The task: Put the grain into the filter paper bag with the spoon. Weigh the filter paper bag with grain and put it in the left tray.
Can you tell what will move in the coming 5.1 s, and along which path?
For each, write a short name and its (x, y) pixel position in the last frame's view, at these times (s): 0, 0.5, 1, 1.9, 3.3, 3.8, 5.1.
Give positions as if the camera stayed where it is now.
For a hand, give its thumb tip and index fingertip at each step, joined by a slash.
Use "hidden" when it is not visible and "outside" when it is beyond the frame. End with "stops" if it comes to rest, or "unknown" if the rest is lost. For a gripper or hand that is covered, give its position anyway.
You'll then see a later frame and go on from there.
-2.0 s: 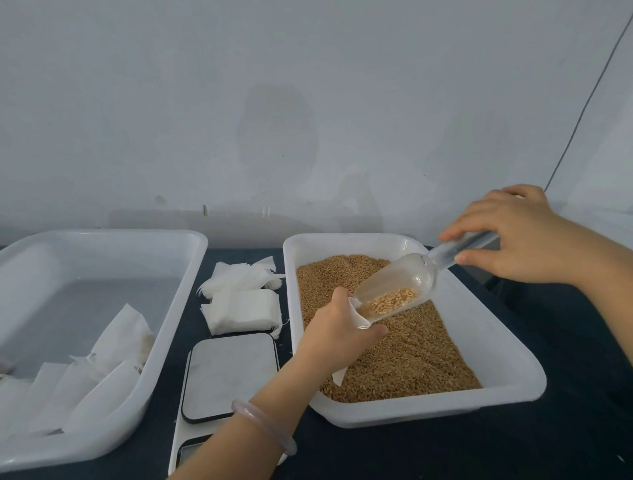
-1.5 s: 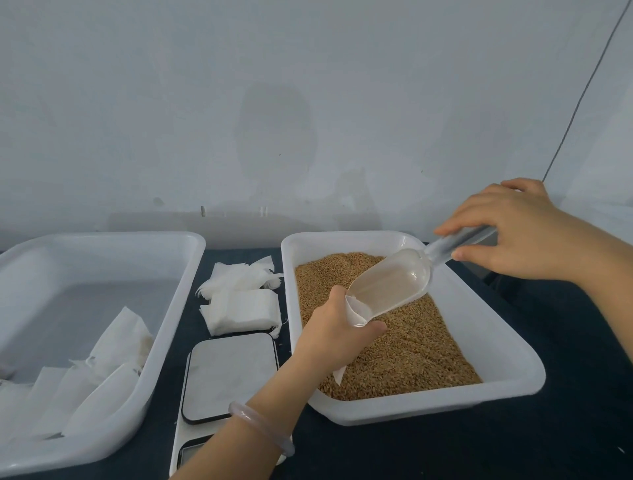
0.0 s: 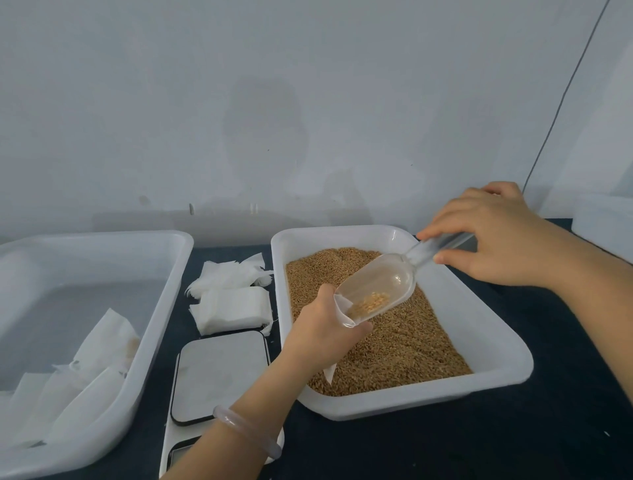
clear plastic scoop: (390, 279) (388, 277) (393, 309) (358, 346) stops
white filter paper bag: (340, 325) (341, 322) (327, 316) (331, 309) (220, 360) (224, 359) (221, 349)
left hand: (370, 319)/(346, 295) (370, 318)/(343, 289) (350, 301)/(332, 289) (356, 273)/(369, 279) (195, 348)/(195, 354) (208, 355)/(203, 357) (188, 334)/(212, 317)
right hand: (429, 252)/(411, 236) (430, 253)/(410, 235) (425, 315)/(416, 295) (343, 304)/(329, 291) (223, 358)/(231, 361) (229, 351)/(231, 346) (238, 352)/(235, 305)

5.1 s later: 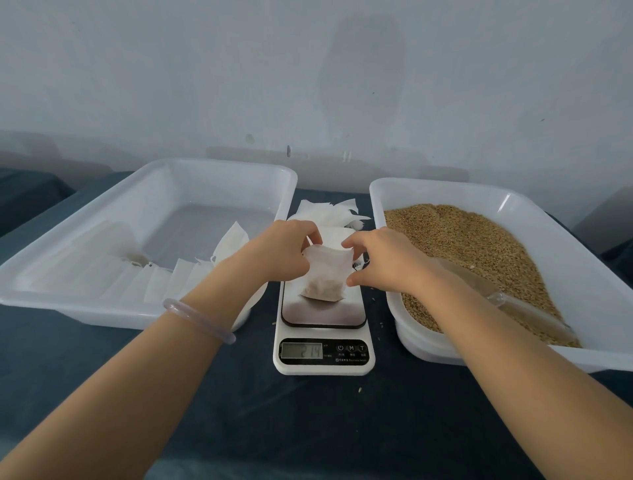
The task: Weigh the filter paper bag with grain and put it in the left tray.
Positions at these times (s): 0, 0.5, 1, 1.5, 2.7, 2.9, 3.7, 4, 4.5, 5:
clear plastic scoop: (485, 294) (485, 294) (485, 294) (485, 294) (475, 291) (469, 284) (538, 275) (584, 206) (552, 210) (552, 211)
white filter paper bag: (325, 273) (326, 274) (328, 275) (335, 261) (356, 227) (391, 226) (431, 233) (442, 240) stops
left hand: (301, 253)/(321, 243) (305, 251)/(322, 245) (323, 250)/(323, 243) (337, 241)/(335, 226) (386, 269)/(379, 241) (404, 263)/(400, 240) (432, 260)/(428, 233) (438, 263)/(438, 237) (445, 262)/(441, 240) (447, 263)/(442, 243)
right hand: (341, 278)/(339, 237) (337, 275)/(335, 240) (335, 259)/(331, 239) (345, 260)/(353, 243) (521, 324)/(513, 307) (528, 298)/(516, 282) (620, 275)/(602, 258) outside outside/(624, 166) outside/(629, 165)

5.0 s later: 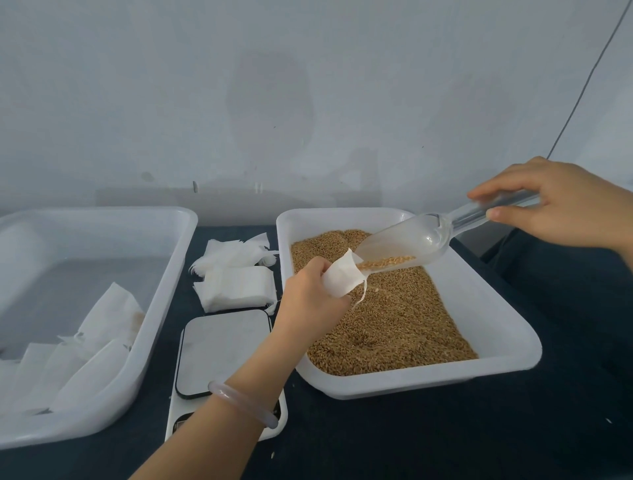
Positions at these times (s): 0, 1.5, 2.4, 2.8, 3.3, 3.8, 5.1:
clear plastic scoop: (417, 240) (384, 311) stops
white filter paper bag: (340, 276) (169, 314) (185, 354) (196, 351) (190, 352) (185, 353) (188, 348)
left hand: (346, 296)/(339, 276) (218, 291)/(249, 298) (204, 324)/(214, 329) (219, 323)/(228, 323) (206, 331)/(223, 306) (198, 318)/(224, 288) (205, 308)/(215, 288)
right hand: (483, 211)/(465, 197) (397, 318)/(391, 285) (228, 339)/(230, 345) (238, 331)/(233, 336) (229, 355)/(240, 320) (226, 347)/(228, 286) (241, 312)/(243, 307)

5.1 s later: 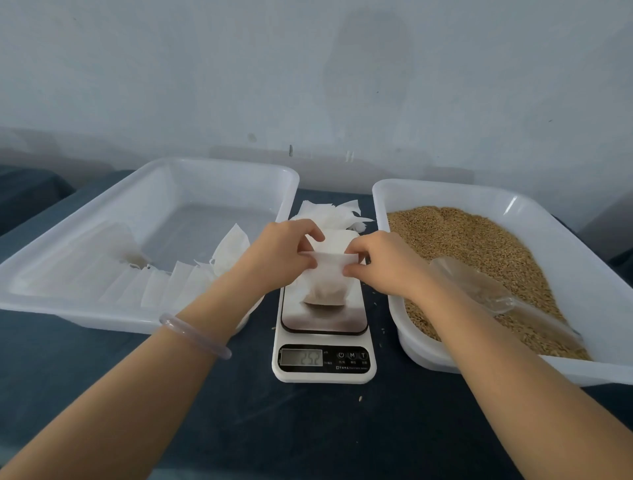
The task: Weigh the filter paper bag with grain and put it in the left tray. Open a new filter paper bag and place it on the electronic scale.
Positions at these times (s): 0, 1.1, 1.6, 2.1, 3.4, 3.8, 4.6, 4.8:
white filter paper bag: (327, 279) (231, 238) (236, 252) stops
white filter paper bag: (334, 240) (334, 240) (334, 240) (334, 240) (355, 233) (363, 269) (358, 283) (359, 282)
left hand: (311, 257)/(322, 241) (248, 252)/(236, 252) (257, 234)/(250, 219) (305, 200)/(319, 197) (353, 215)/(354, 235) (355, 252)/(364, 271) (359, 267)/(354, 280) (358, 267)/(341, 283)
right hand: (341, 267)/(343, 263) (260, 239)/(256, 242) (271, 217)/(268, 201) (368, 215)/(365, 209) (377, 194)/(360, 204) (366, 250)/(370, 225) (371, 272)/(369, 266) (374, 262)/(377, 274)

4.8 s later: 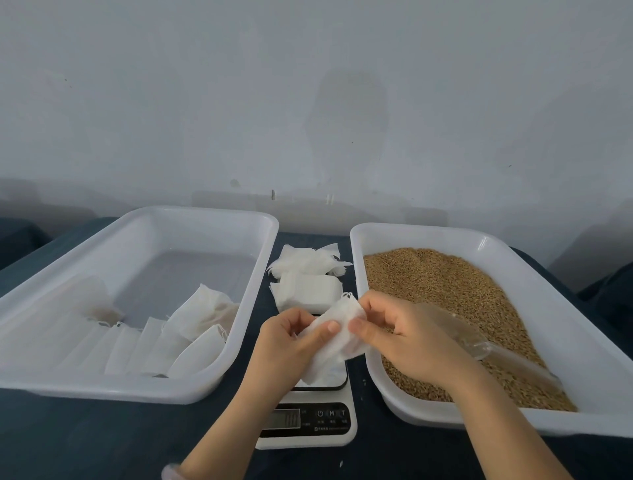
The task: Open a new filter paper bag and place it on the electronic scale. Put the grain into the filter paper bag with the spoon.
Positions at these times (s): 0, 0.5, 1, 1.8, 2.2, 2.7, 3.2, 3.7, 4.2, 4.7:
clear plastic scoop: (472, 343) (472, 343) (472, 343) (472, 343) (456, 336) (444, 357) (463, 346) (526, 286) (491, 287) (488, 276)
white filter paper bag: (333, 337) (343, 339) (338, 338) (342, 329) (378, 305) (397, 278) (414, 284) (430, 309) stops
left hand: (334, 320)/(317, 337) (353, 336)/(351, 302) (375, 360)/(375, 352) (367, 354)/(371, 341) (410, 294)/(397, 301) (437, 294)/(401, 261) (451, 308)/(419, 276) (455, 337)/(419, 300) (456, 333)/(418, 298) (451, 328)/(416, 297)
right hand: (345, 318)/(350, 329) (352, 326)/(362, 339) (356, 326)/(349, 337) (429, 314)/(416, 302) (493, 363)/(484, 344) (481, 346)/(457, 322) (506, 353)/(490, 326) (598, 294)/(580, 269) (550, 267)/(524, 247) (548, 251)/(523, 229)

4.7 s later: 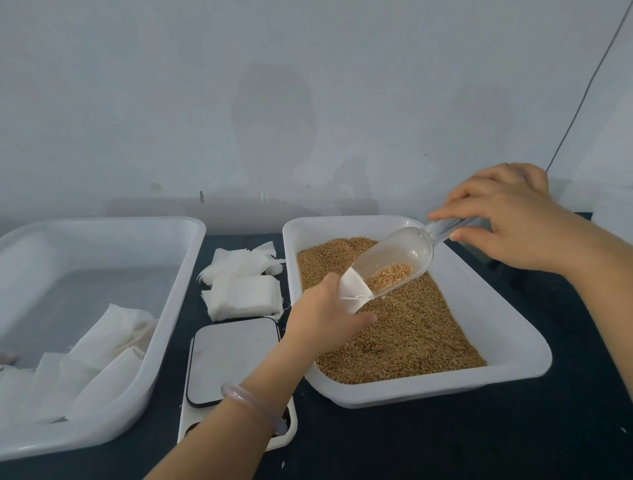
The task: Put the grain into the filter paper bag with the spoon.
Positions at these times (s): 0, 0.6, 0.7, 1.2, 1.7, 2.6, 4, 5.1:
clear plastic scoop: (402, 257) (407, 255) (416, 264) (374, 337) (409, 297) (399, 255) (425, 262) (401, 265)
white filter paper bag: (352, 293) (343, 286) (339, 282) (336, 282) (335, 281) (347, 293) (340, 292) (344, 299)
left hand: (376, 310)/(345, 285) (354, 303)/(342, 291) (351, 300)/(340, 288) (351, 297)/(339, 285) (363, 295)/(343, 279) (366, 308)/(347, 284) (351, 302)/(346, 283) (360, 301)/(344, 296)
right hand: (446, 228)/(426, 211) (461, 242)/(447, 217) (466, 261)/(454, 240) (400, 323)/(386, 305) (457, 299)/(447, 280) (451, 231)/(434, 211) (475, 261)/(463, 243) (451, 253)/(436, 233)

